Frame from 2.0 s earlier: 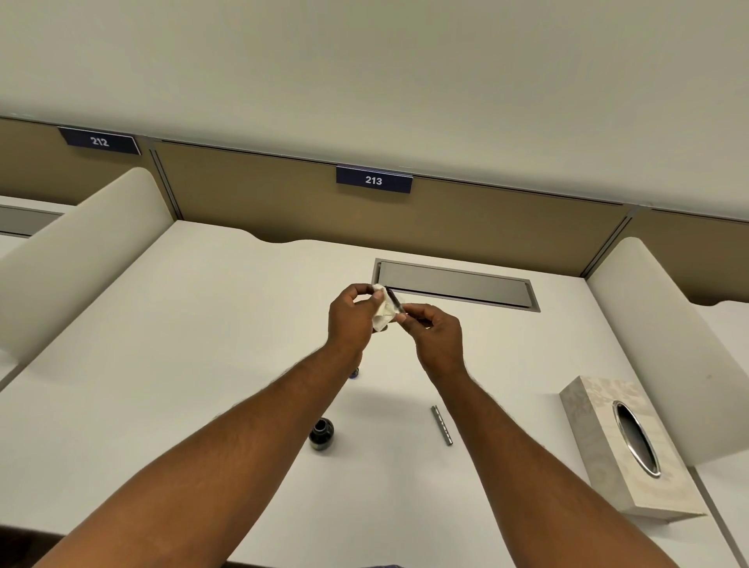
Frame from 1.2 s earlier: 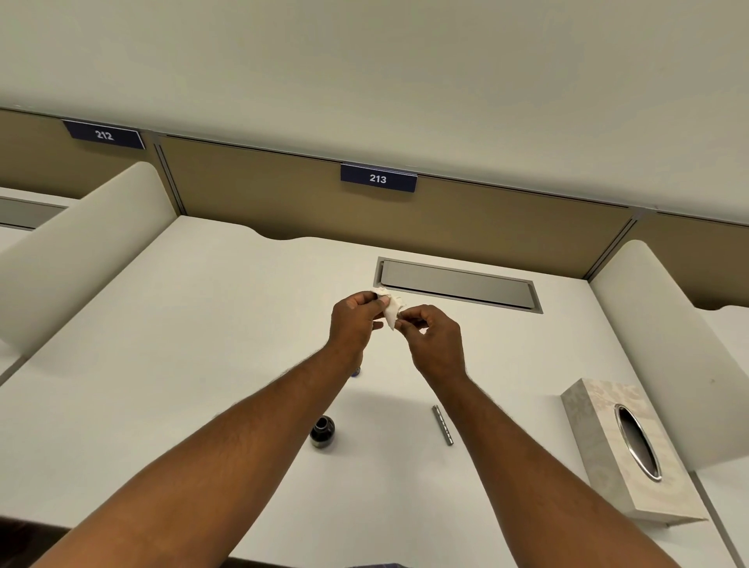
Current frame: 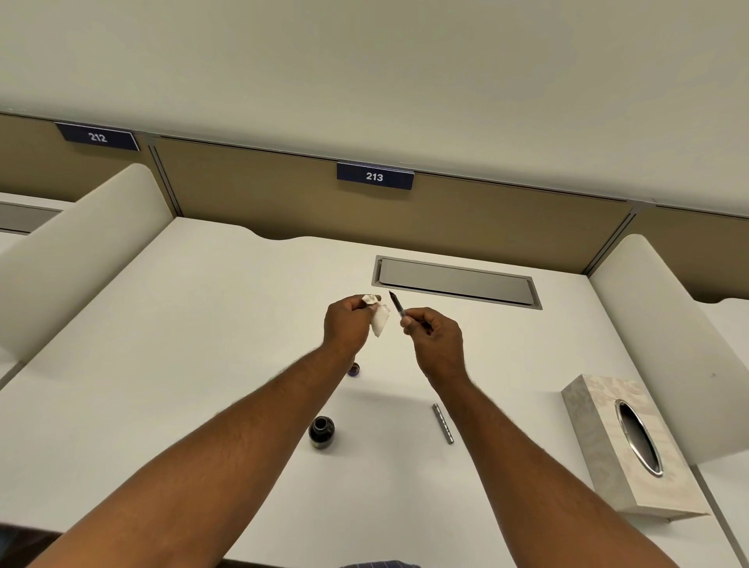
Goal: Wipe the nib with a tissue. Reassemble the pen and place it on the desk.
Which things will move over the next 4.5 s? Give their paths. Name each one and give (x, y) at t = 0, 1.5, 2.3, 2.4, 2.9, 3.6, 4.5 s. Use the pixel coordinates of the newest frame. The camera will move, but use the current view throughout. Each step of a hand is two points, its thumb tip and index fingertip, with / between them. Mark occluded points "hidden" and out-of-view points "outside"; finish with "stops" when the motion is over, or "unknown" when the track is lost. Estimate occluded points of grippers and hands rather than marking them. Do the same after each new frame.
white tissue: (378, 315) (399, 364) (395, 367) (396, 367) (384, 349) (396, 333) (398, 334)
fountain pen nib section: (399, 308) (405, 362) (401, 363) (400, 362) (390, 343) (391, 320) (391, 319)
silver pen barrel: (442, 424) (443, 408) (435, 389) (435, 386) (428, 369) (425, 331) (419, 327)
left hand: (373, 310)/(377, 300) (397, 352)/(403, 367) (392, 356)/(400, 365) (391, 353)/(398, 363) (380, 333)/(386, 343) (392, 318)/(394, 321) (394, 318)/(396, 320)
right hand: (406, 323)/(401, 317) (446, 411)/(444, 403) (443, 407)/(435, 396) (441, 403)/(434, 391) (436, 384)/(426, 371) (433, 342)/(424, 328) (435, 330)/(425, 325)

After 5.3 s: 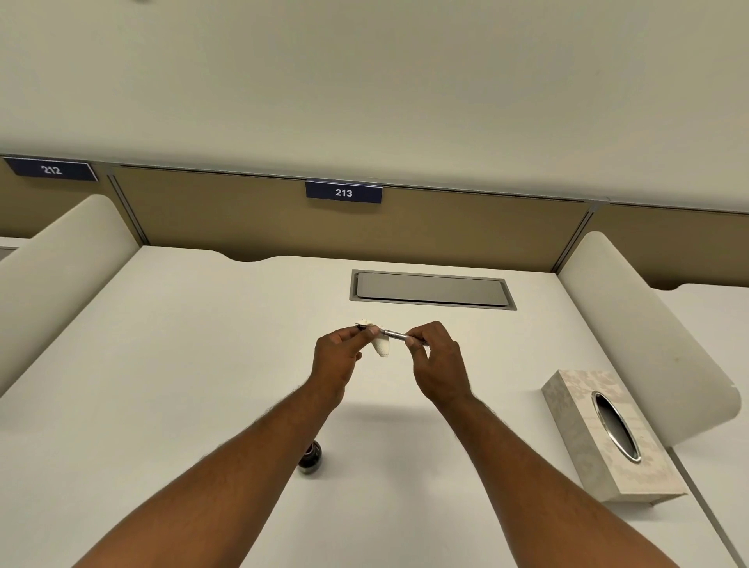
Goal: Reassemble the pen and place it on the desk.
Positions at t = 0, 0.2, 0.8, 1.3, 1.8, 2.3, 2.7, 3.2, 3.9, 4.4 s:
right hand: (411, 342)/(409, 342) (411, 342)/(406, 340) (415, 343)/(410, 343) (416, 352)/(413, 344) (413, 360)/(416, 334) (418, 349)/(414, 347) (414, 357)/(414, 341) (411, 358)/(413, 332) (413, 351)/(414, 340) (414, 348)/(413, 344)

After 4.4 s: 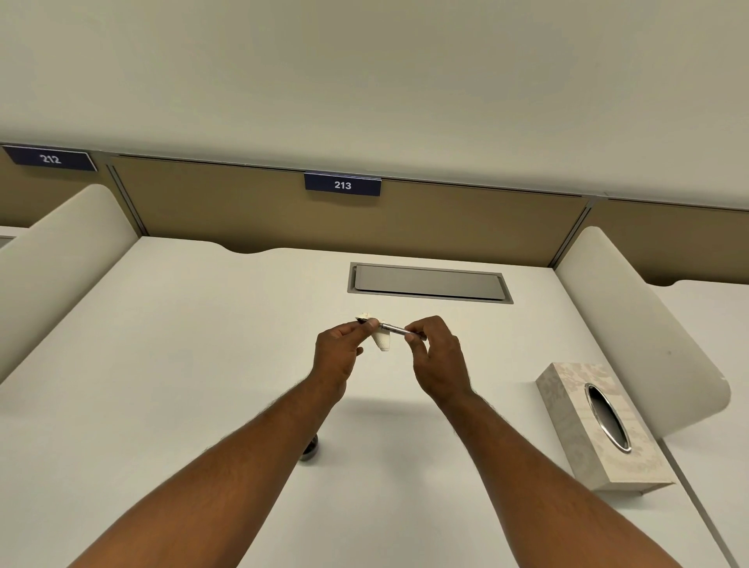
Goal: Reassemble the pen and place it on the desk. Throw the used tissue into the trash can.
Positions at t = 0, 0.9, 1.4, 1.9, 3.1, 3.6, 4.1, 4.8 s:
white tissue: (382, 340) (379, 338) (379, 336) (383, 337) (397, 396) (400, 390) (405, 376) hidden
fountain pen nib section: (370, 323) (368, 322) (368, 320) (373, 322) (425, 377) (428, 376) (432, 380) (441, 389)
silver pen barrel: (401, 331) (398, 331) (400, 330) (402, 334) (429, 397) (432, 397) (436, 402) (446, 413)
left hand: (374, 319)/(374, 322) (371, 317)/(372, 320) (372, 315)/(373, 318) (378, 322)/(380, 322) (393, 397)/(394, 388) (397, 391)/(398, 382) (398, 374)/(395, 369) (367, 392)/(368, 389)
right hand: (410, 338)/(409, 334) (404, 339)/(403, 334) (403, 341)/(402, 332) (407, 343)/(403, 338) (432, 412)/(432, 411) (427, 404)/(434, 405) (404, 387)/(406, 356) (383, 393)/(368, 381)

